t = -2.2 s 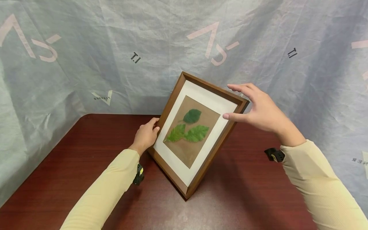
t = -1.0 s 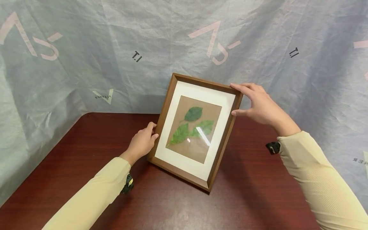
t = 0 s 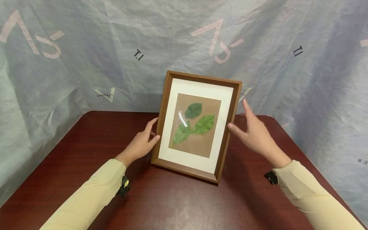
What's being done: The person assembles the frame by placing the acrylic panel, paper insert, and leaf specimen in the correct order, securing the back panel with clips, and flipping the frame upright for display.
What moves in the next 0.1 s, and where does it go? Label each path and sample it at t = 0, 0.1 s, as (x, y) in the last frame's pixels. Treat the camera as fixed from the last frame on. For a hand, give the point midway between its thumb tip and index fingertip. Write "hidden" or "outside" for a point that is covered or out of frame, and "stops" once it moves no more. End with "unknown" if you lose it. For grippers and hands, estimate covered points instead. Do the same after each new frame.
right hand: (238, 111) (234, 123)

